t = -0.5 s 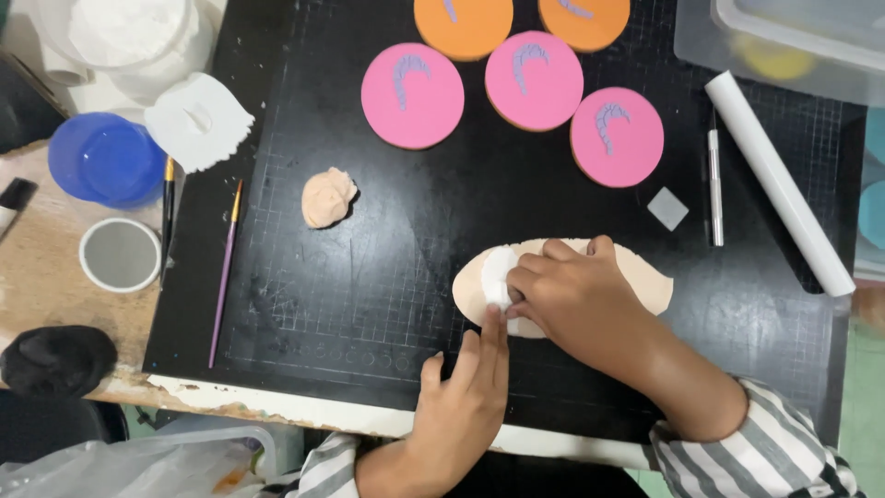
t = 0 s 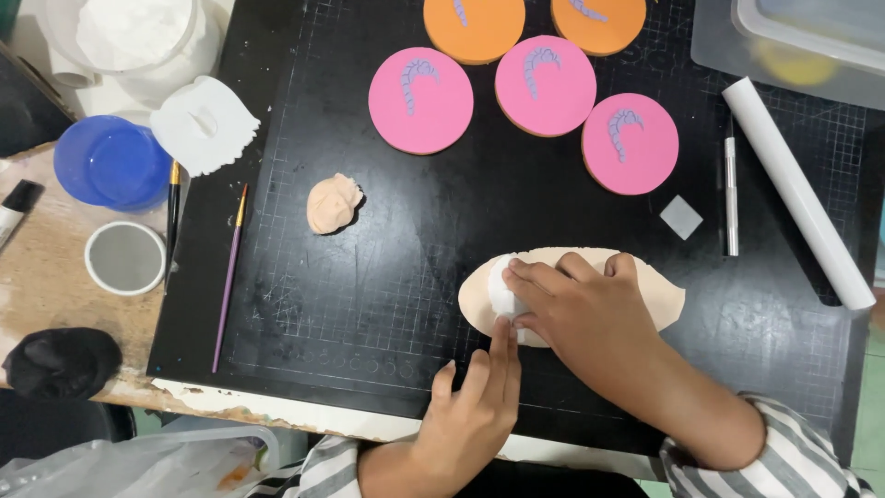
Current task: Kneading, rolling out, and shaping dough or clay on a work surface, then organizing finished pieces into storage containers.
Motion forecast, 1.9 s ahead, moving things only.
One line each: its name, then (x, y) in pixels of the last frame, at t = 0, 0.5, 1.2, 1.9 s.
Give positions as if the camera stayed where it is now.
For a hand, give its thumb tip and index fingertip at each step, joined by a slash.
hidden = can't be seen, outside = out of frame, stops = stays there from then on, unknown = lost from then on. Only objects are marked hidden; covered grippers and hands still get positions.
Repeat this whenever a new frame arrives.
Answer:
left hand: (499, 369)/(506, 333) (485, 363)/(507, 338) (492, 351)/(508, 339) (510, 372)/(514, 324)
right hand: (522, 320)/(515, 269) (525, 311)/(521, 276) (547, 303)/(533, 300) (523, 303)/(521, 289)

